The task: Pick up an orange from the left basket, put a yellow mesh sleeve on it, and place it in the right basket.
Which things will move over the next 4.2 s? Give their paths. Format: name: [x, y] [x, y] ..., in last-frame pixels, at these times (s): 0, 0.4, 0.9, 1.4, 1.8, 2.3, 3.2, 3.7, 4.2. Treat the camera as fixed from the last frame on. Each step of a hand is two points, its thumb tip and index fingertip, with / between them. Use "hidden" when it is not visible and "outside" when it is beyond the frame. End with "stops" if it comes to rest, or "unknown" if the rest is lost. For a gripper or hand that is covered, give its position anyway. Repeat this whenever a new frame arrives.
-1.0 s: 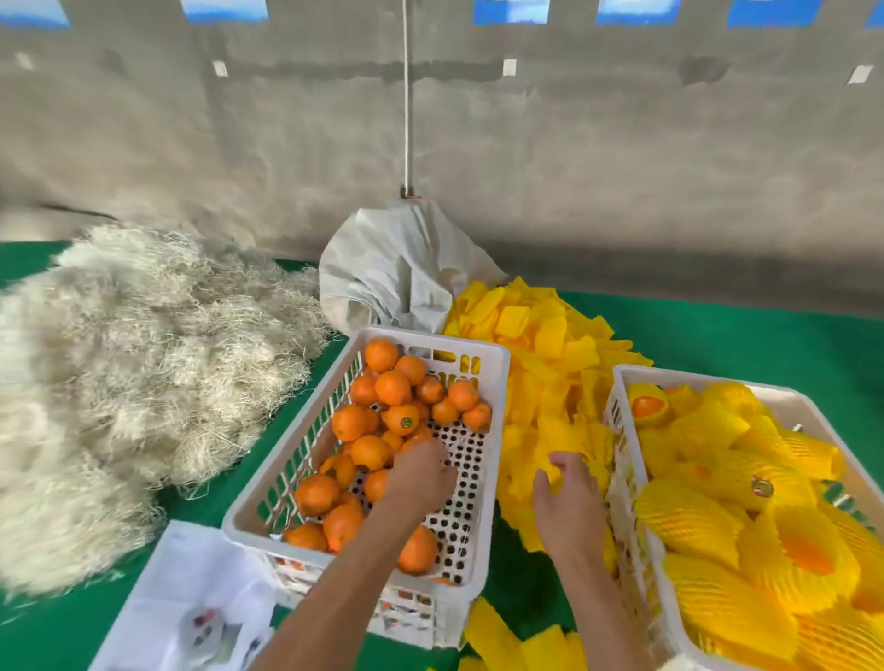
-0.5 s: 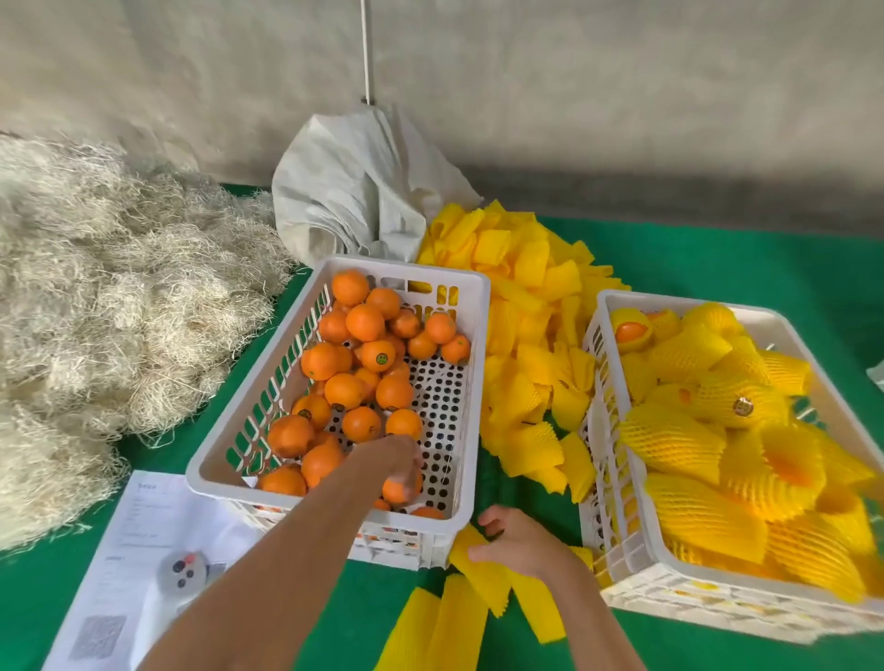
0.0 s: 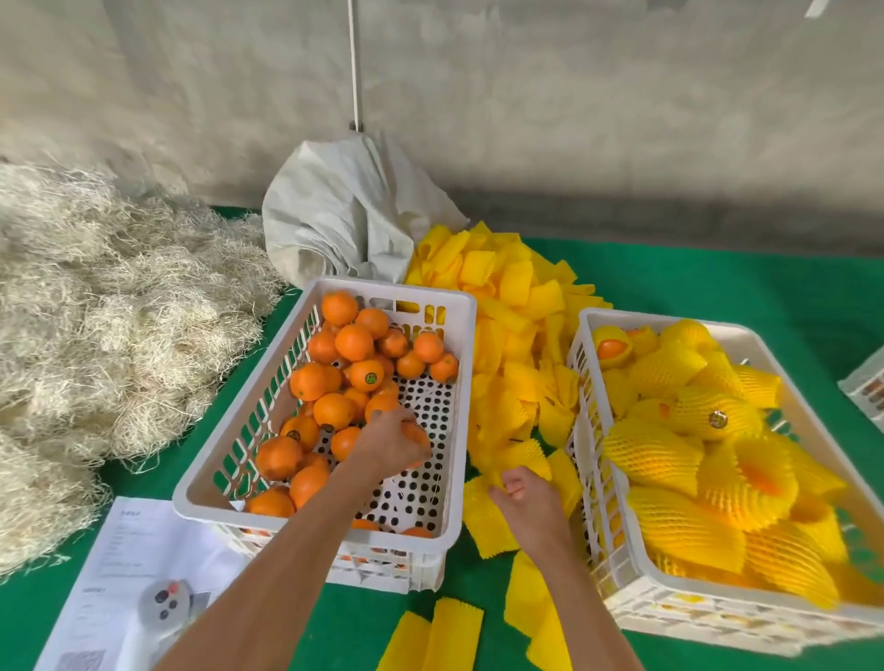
orange: [410, 443] [495, 391] [494, 374] [458, 373] [465, 385] [445, 389] [517, 447] [531, 412] [631, 396]
yellow mesh sleeve: [497, 506] [528, 382] [535, 390] [516, 378] [503, 388] [493, 396] [517, 457] [534, 411] [637, 394]
left hand: [428, 451]/[416, 422] [488, 370]/[498, 361] [530, 357]/[509, 349] [476, 370]/[451, 340] [474, 378]/[470, 357] [469, 384]/[448, 366] [485, 439]/[519, 435] [505, 392]/[522, 385] [616, 390]/[613, 375]
right hand: [490, 486]/[497, 480] [521, 371]/[536, 364] [528, 375]/[521, 370] [542, 389]/[529, 380] [500, 384]/[517, 361] [510, 398]/[497, 385] [555, 394]/[550, 412] [590, 397]/[575, 388] [664, 388]/[656, 391]

